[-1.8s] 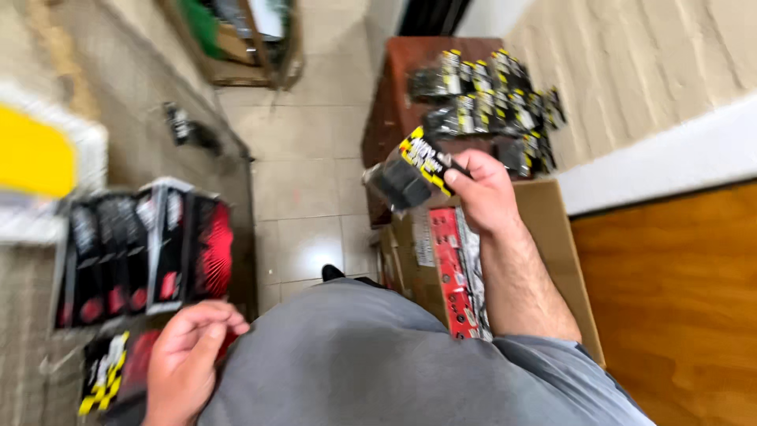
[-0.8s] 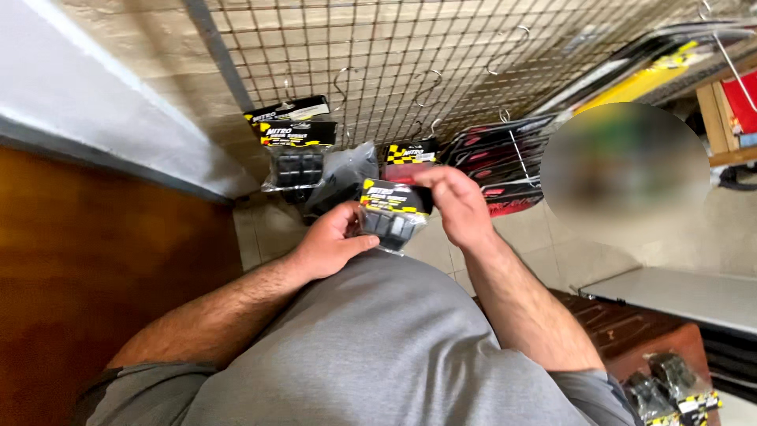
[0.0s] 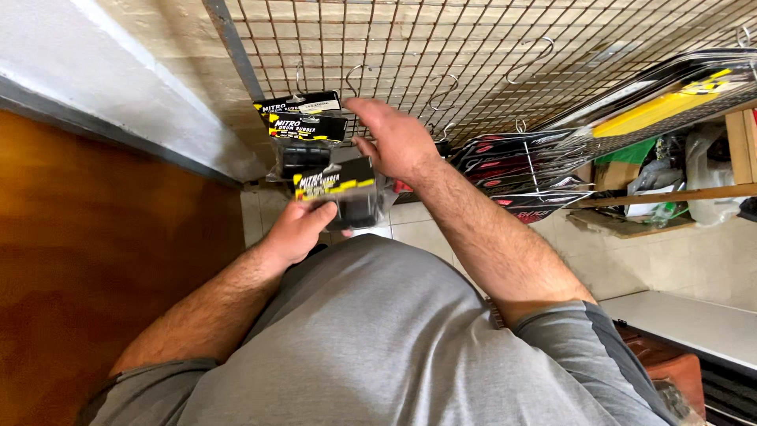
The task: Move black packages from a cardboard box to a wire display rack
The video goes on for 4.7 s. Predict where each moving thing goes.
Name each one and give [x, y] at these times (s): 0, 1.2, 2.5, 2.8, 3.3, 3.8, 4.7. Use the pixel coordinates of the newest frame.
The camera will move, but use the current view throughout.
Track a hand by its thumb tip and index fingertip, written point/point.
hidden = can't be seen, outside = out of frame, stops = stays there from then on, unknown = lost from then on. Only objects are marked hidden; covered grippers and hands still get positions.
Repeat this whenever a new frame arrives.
black Nitro drum rubber package: [341, 194] [366, 167] [375, 149] [378, 144] [375, 144] [370, 132] hidden
left hand: [344, 209]/[349, 194] [362, 143]/[362, 157] [366, 129]/[373, 143] [376, 125]/[377, 141] [380, 185]/[348, 130] [370, 232]/[372, 196] [516, 303]/[528, 304]
right hand: [354, 137]/[343, 101] [383, 123]/[375, 118] [401, 114]/[389, 100] [404, 118]/[399, 107] [403, 111]/[403, 96] [406, 125]/[415, 97] [567, 421]/[564, 419]

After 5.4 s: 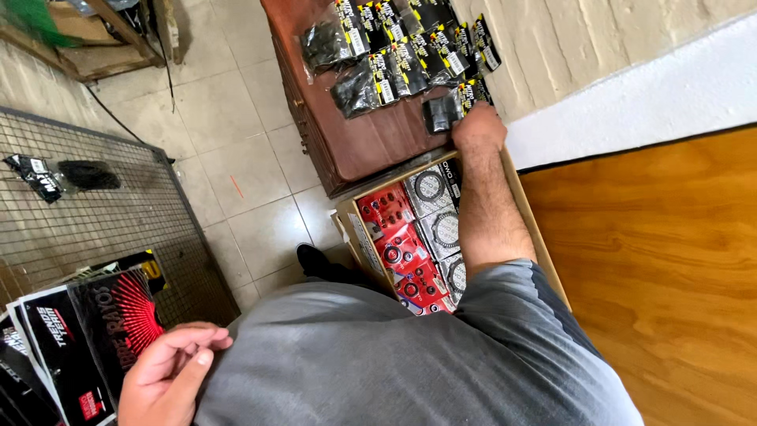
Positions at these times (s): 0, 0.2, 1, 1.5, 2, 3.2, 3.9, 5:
black Nitro drum rubber package: [453, 109] [452, 110] [232, 330] outside outside outside outside hidden
left hand: [208, 351]/[215, 339] [212, 342]/[220, 326] outside outside outside outside outside outside
right hand: [456, 126]/[475, 117] [467, 133]/[471, 128] [300, 247]/[307, 249] outside outside outside outside [277, 356]/[277, 353]

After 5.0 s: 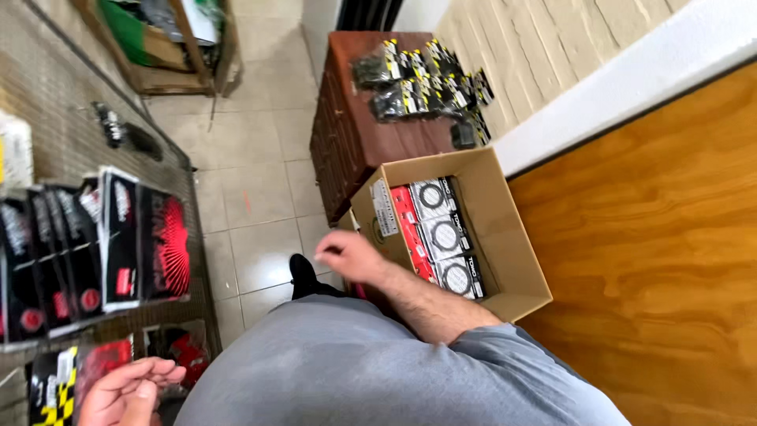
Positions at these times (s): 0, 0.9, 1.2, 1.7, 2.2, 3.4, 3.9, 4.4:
black Nitro drum rubber package: [468, 131] [467, 122] [460, 125] [408, 96] [169, 231] outside outside outside
left hand: [150, 384]/[154, 367] [222, 199]/[224, 192] [244, 169]/[245, 165] [231, 185]/[238, 180] [142, 226]/[142, 220] outside outside outside
right hand: [315, 258]/[314, 257] [444, 132]/[470, 120] [438, 136]/[461, 123] [416, 119]/[412, 99] [216, 256]/[211, 256] outside outside outside

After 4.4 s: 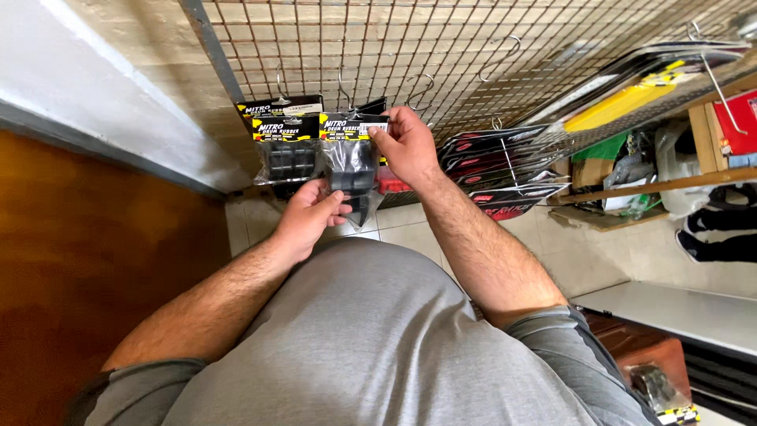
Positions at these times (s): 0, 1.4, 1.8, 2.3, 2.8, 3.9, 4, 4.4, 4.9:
black Nitro drum rubber package: [632, 417] [632, 417] [632, 417] outside [666, 386] [379, 166] [353, 109] outside outside
left hand: [340, 193]/[338, 185] [521, 258]/[527, 258] [574, 280]/[578, 281] [571, 279]/[575, 280] [543, 282]/[551, 275] [369, 208]/[367, 161] [337, 171]/[323, 117] [255, 58]/outside [271, 30]/outside
right hand: [374, 130]/[380, 121] [594, 417]/[597, 416] outside outside outside [414, 169]/[406, 161] [402, 99]/[399, 116] outside/[340, 4] outside/[349, 2]

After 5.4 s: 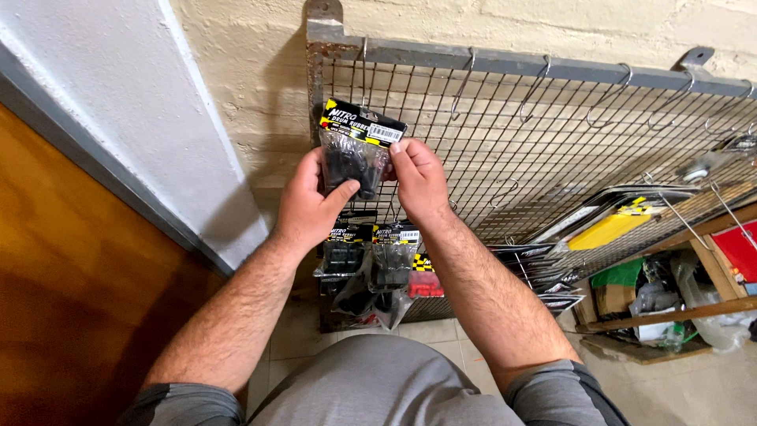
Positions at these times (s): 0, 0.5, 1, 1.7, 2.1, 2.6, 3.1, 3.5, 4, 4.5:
black Nitro drum rubber package: outside outside outside outside outside outside [452, 276] [375, 169] [380, 153] [369, 156]
left hand: [355, 182]/[334, 149] [379, 243]/[369, 223] [515, 359]/[523, 355] [623, 413]/[630, 413] [627, 420]/[635, 420] [590, 396]/[605, 378] [429, 310]/[428, 270] [348, 219]/[342, 178] [347, 194]/[341, 154] [348, 202]/[337, 177]
right hand: [396, 143]/[391, 159] [418, 254]/[419, 248] outside outside outside outside [499, 271]/[495, 281] [414, 147]/[417, 171] [425, 146]/[419, 158] [414, 159]/[411, 160]

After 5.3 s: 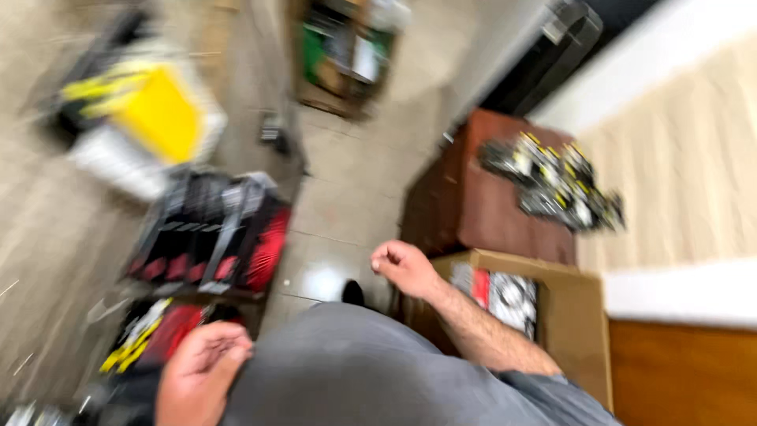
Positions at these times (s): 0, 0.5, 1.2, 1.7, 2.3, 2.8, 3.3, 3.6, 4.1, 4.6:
black Nitro drum rubber package: [544, 202] [544, 202] [572, 203] [414, 179] [165, 304] outside outside outside outside hidden
left hand: [241, 347]/[240, 333] [354, 238]/[356, 231] [351, 222]/[354, 215] [337, 244]/[333, 204] [184, 363]/[150, 340] outside outside outside outside/[70, 411] [247, 274]/[258, 258]
right hand: [374, 262]/[376, 265] [564, 204]/[577, 208] [585, 211]/[592, 215] [452, 174]/[456, 172] [190, 293]/[160, 281] outside outside outside outside [389, 247]/[389, 244]

